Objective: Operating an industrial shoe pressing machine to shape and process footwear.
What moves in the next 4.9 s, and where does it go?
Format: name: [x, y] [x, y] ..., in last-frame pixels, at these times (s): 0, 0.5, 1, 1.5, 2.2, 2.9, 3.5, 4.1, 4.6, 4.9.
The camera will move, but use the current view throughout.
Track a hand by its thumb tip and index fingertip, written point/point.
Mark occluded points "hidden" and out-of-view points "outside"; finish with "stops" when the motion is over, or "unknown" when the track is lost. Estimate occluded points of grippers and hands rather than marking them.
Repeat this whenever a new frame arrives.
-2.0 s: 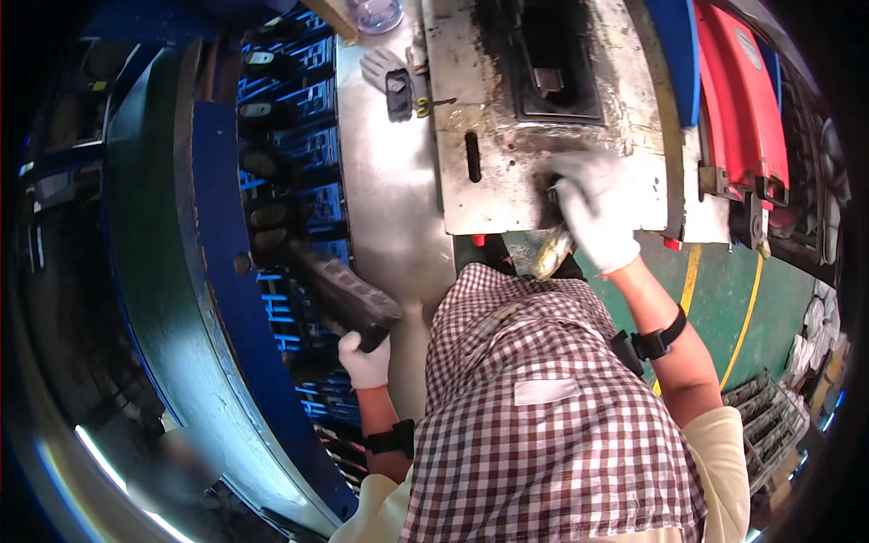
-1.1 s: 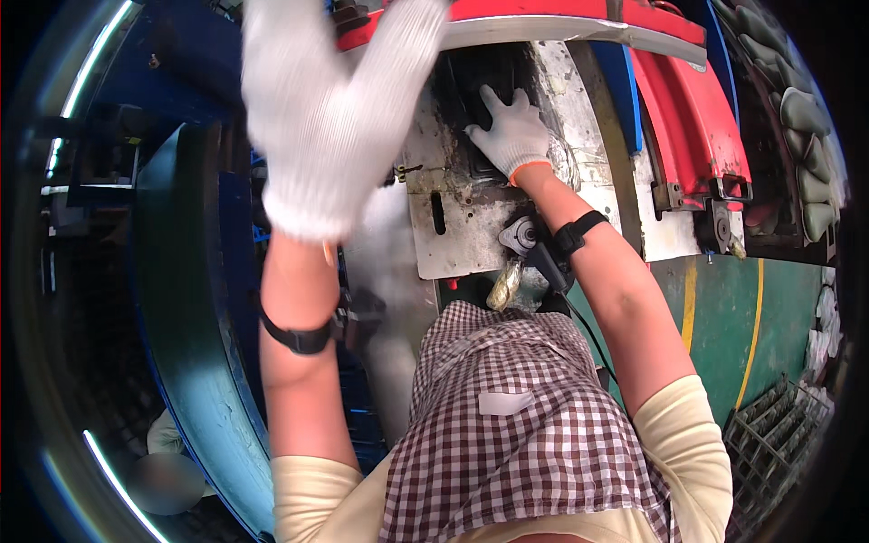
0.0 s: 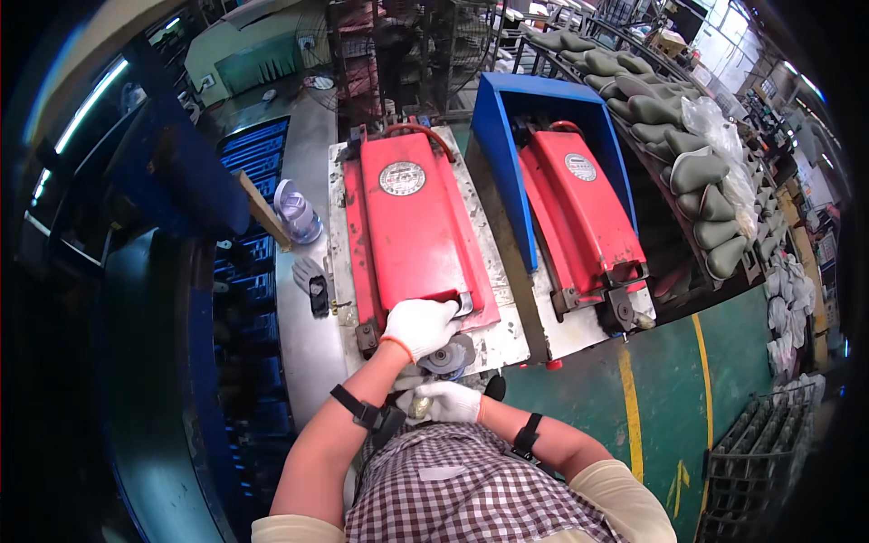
black shoe on green last: hidden hidden hidden hidden hidden [581, 255] [339, 358] [279, 405] [223, 287] hidden
red press lid with handle: [584, 210] [584, 210] [584, 210] [571, 211] [578, 192] [600, 126] stops
brass-handled locking lever: [424, 402] [491, 370] stops
brass-handled locking lever: [644, 320] [644, 320] [636, 327] [631, 328] [615, 348] stops
left hand: [461, 323]/[447, 315] [467, 321]/[445, 318] [494, 296]/[491, 279] [599, 304]/[620, 280] [647, 251]/[662, 227] [526, 248]/[504, 204] [359, 393]/[363, 365] [281, 409]/[282, 404] [232, 287]/[216, 304] [265, 433]/[242, 445]
right hand: [420, 389]/[398, 387] [542, 347]/[530, 341] [637, 302]/[635, 306] [632, 306]/[628, 308] [591, 283]/[601, 267] [605, 271]/[584, 269] [432, 368]/[405, 337] [452, 371]/[433, 354] stops

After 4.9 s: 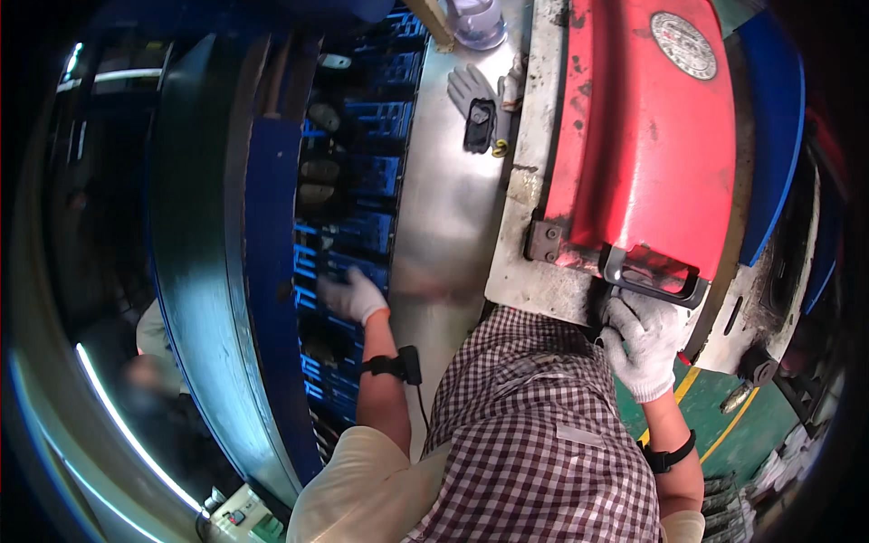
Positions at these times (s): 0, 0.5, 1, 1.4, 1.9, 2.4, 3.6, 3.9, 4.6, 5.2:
black shoe on green last: hidden [333, 323] [364, 315] [678, 274] [814, 266] [802, 226] hidden hidden hidden hidden
red press lid with handle: hidden hidden hidden hidden hidden hidden [774, 203] [779, 213] [801, 240] [801, 240]
brass-handled locking lever: [735, 398] [735, 398] [735, 398] [735, 398] hidden hidden [737, 409] [755, 398] [763, 403] [763, 403]
left hand: [350, 266]/[318, 275] [338, 324]/[330, 332] [358, 345]/[375, 329] [633, 396]/[643, 299] unknown
right hand: [613, 336]/[612, 308] [633, 319]/[628, 292] [616, 321]/[616, 299] [634, 412]/[698, 310] [793, 294]/[818, 277] [777, 268]/[799, 242] [724, 393]/[710, 375] [754, 402]/[749, 385] [672, 347]/[662, 332] [585, 323]/[590, 291]

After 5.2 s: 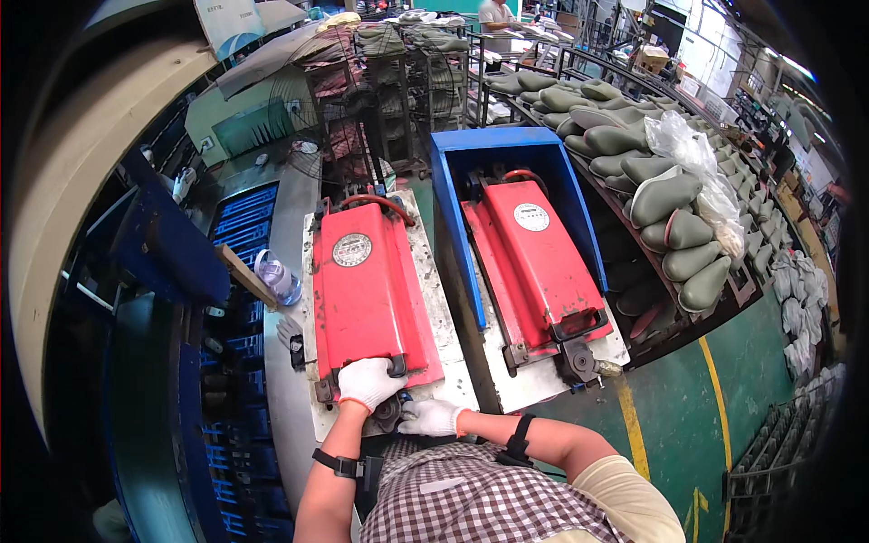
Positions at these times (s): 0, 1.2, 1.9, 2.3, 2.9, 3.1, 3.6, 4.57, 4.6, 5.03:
brass-handled locking lever: [414, 417] [414, 417] [414, 417] [414, 417] [414, 417] [414, 417] [414, 417] [416, 425] [415, 426] [405, 447]
right hand: [400, 428]/[404, 413] [401, 429]/[404, 411] [402, 429]/[405, 413] [402, 429]/[406, 413] [400, 429]/[404, 412] [401, 429]/[404, 409] [401, 429]/[406, 415] [402, 431]/[409, 426] [402, 431]/[410, 428] [387, 431]/[399, 445]

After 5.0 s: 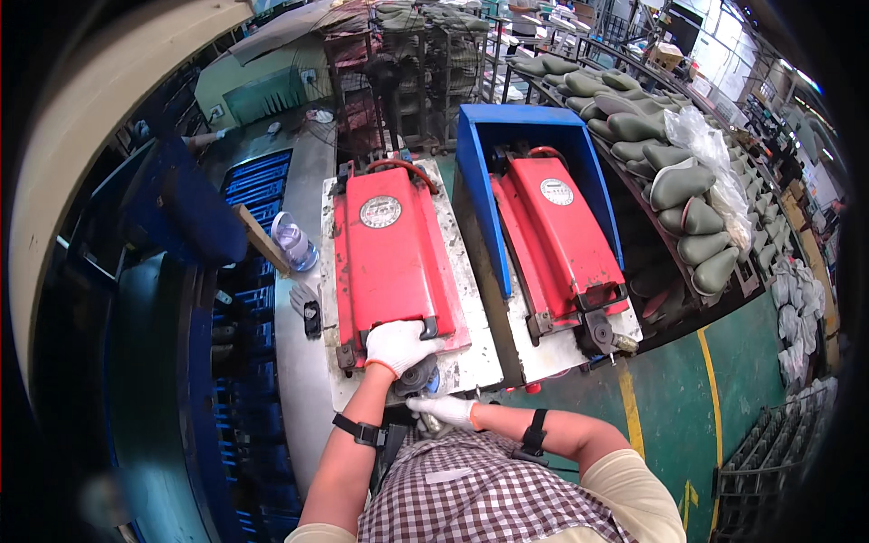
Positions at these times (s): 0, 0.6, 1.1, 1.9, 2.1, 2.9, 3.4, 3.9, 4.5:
black shoe on green last: hidden hidden [396, 296] [301, 374] [293, 403] [232, 408] hidden hidden hidden
black shoe on green last: hidden hidden hidden hidden hidden hidden [240, 490] [273, 449] [395, 274]
red press lid with handle: [391, 258] [389, 264] [406, 227] [392, 214] stops
brass-handled locking lever: [428, 418] [398, 416] stops
left hand: [445, 345]/[418, 341] [435, 338]/[416, 334] [375, 224]/[372, 179] [281, 393]/[306, 371] [270, 412]/[280, 396] [238, 411]/[232, 424] [225, 488]/[234, 485] [284, 481]/[291, 463] [287, 314]/[234, 280]
right hand: [408, 403]/[419, 417] [397, 429]/[413, 438] [400, 311]/[415, 287] [330, 391]/[327, 358] [341, 414]/[327, 386] [406, 374]/[400, 366] [399, 374]/[395, 367] [373, 394]/[369, 386] [386, 295]/[394, 262]

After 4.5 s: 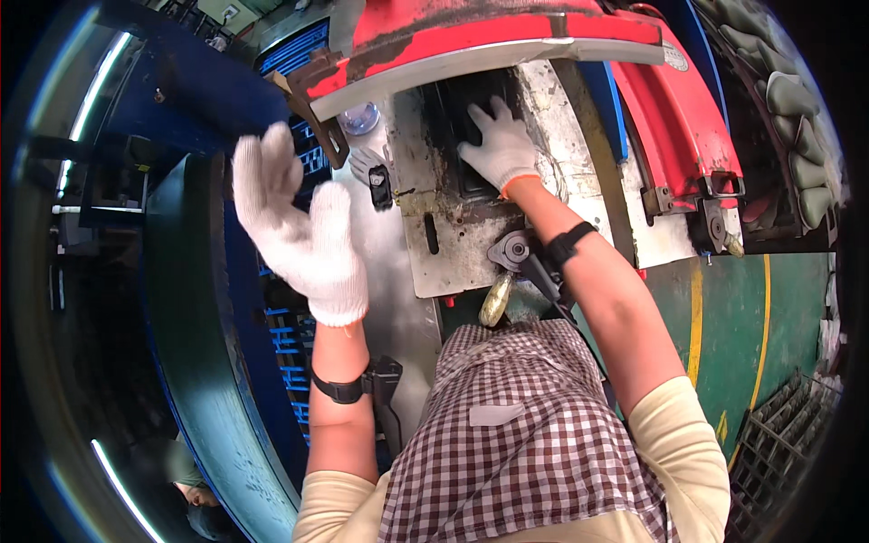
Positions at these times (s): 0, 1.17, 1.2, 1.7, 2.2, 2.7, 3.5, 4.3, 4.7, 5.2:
red press lid with handle: [489, 34] [469, 94] [469, 95] [473, 106] stops
brass-handled locking lever: [496, 300] [496, 300] [496, 300] [483, 316] [556, 272] [560, 278] stops
left hand: [334, 176]/[244, 143] [534, 180]/[516, 175] [530, 189]/[512, 180] [531, 214]/[512, 205] [530, 215]/[509, 208] [538, 213]/[503, 212] stops
right hand: [467, 146]/[475, 105] [559, 267]/[552, 267] [550, 276]/[543, 275] [482, 294]/[454, 298] [560, 266]/[543, 263] [729, 214]/[733, 207] [715, 213]/[713, 218] stops

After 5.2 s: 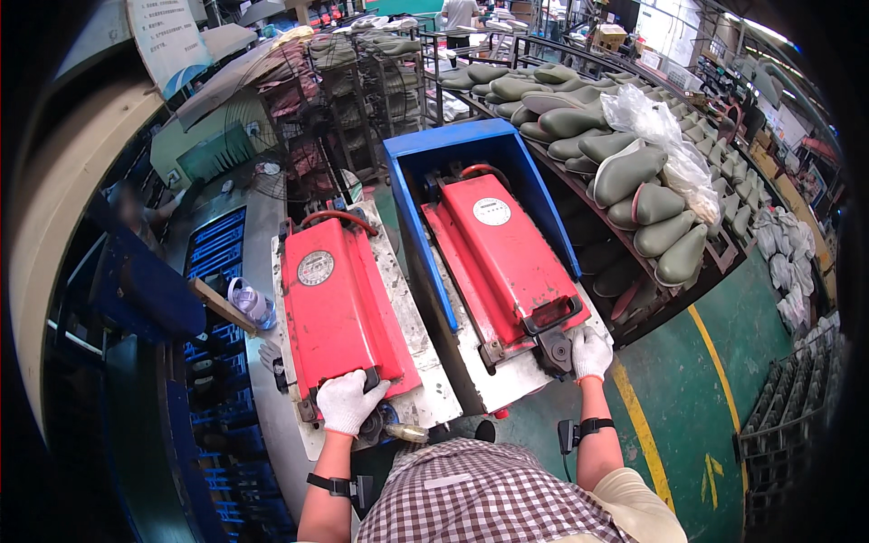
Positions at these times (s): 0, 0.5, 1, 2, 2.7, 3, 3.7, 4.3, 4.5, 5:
black shoe on green last: hidden hidden hidden hidden hidden hidden hidden [508, 327] [485, 355] [305, 389]
red press lid with handle: [504, 259] [504, 259] [504, 259] [504, 259] [507, 252] [522, 229] [536, 192] stops
brass-handled locking lever: hidden hidden hidden [588, 360] [566, 381] [561, 395] stops
left hand: [386, 385]/[362, 390] [386, 385]/[362, 390] [384, 385]/[364, 383] [537, 341]/[553, 313] [548, 336]/[557, 304] [565, 290]/[570, 248] [539, 256]/[534, 218] [493, 309]/[468, 244] [440, 375]/[402, 330] [307, 432]/[314, 391]
right hand: [579, 329]/[583, 335] [579, 330]/[583, 335] [579, 330]/[583, 334] [580, 334]/[581, 337] [549, 399]/[565, 366] [541, 331]/[547, 315] [498, 287]/[518, 254] [536, 342]/[525, 316] [539, 381]/[512, 351] [351, 421]/[327, 375]

